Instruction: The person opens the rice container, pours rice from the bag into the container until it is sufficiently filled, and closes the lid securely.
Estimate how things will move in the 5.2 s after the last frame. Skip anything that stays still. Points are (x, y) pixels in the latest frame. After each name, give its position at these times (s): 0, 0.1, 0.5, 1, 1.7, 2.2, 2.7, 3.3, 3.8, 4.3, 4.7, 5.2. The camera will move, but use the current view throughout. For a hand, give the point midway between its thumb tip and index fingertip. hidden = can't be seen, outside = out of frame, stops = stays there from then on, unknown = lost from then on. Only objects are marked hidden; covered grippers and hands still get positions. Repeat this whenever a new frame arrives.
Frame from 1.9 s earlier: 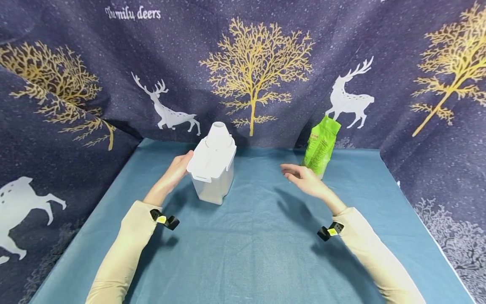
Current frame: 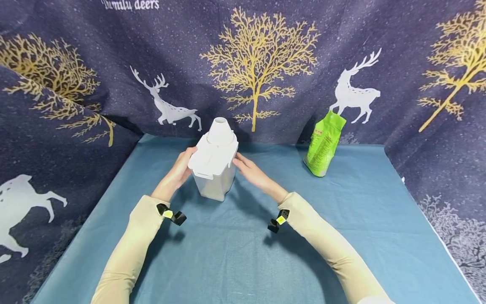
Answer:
white plastic rice container: (215, 162) (215, 162) (215, 162) (215, 162) (216, 163) (218, 165) (221, 166) (224, 168) (229, 169) (232, 170) (235, 171) (238, 174)
left hand: (198, 151) (198, 151) (198, 152) (197, 152) (198, 154) (200, 155) (203, 157) (206, 159) (211, 159) (214, 159) (217, 160) (220, 162)
right hand: (233, 155) (234, 154) (231, 148) (227, 149) (228, 150) (229, 152) (232, 153) (236, 155) (239, 157) (243, 158) (246, 158) (249, 162)

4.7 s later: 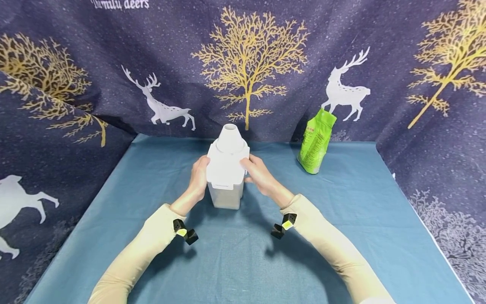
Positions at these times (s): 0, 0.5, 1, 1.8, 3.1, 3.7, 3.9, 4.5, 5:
white plastic rice container: (228, 170) (231, 172) (233, 173) (238, 175) (246, 177) (249, 178) (250, 178) (253, 179) (254, 180)
left hand: (210, 158) (213, 160) (216, 162) (220, 162) (228, 164) (231, 165) (233, 166) stops
right hand: (238, 157) (242, 160) (244, 162) (248, 164) (257, 169) (259, 170) (261, 171) (264, 173) (266, 174)

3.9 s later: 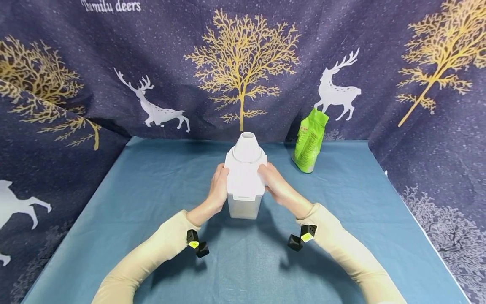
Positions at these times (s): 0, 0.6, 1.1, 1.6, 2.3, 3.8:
white plastic rice container: (245, 178) (247, 179) (249, 180) (251, 181) stops
right hand: (256, 171) (259, 173) (261, 174) (263, 175) (264, 177) (269, 161)

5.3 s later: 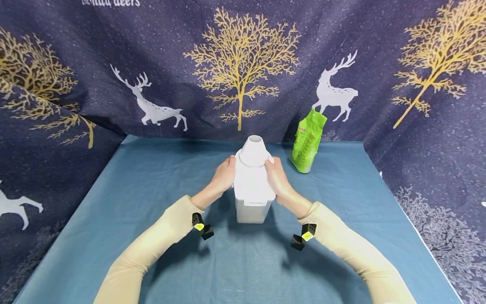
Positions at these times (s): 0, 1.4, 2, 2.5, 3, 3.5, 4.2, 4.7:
left hand: (235, 161) (231, 163) (233, 159) (232, 157) (234, 154) (238, 151) stops

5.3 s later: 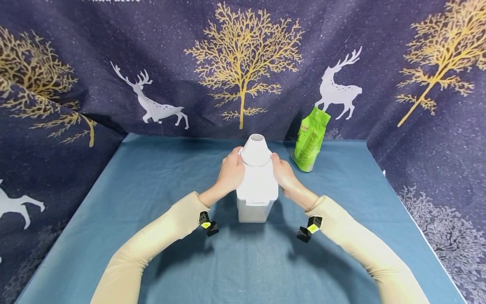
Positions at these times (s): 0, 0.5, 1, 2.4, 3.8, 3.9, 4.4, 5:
left hand: (240, 151) (240, 151) (240, 151) (248, 171) (258, 181) (258, 182) (256, 182) (253, 182)
right hand: (270, 159) (274, 160) (275, 160) (262, 142) (257, 147) stops

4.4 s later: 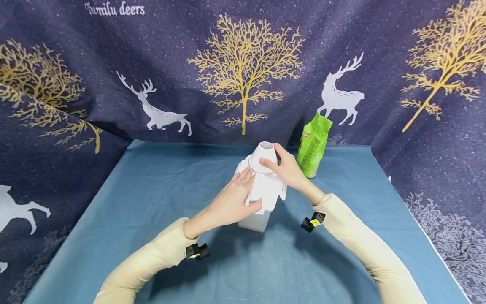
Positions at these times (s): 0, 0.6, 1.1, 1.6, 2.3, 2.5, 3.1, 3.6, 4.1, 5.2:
right hand: (262, 153) (263, 154) (266, 158) (267, 158) (266, 159) (266, 158) (267, 158) (268, 158) (269, 160) (269, 166)

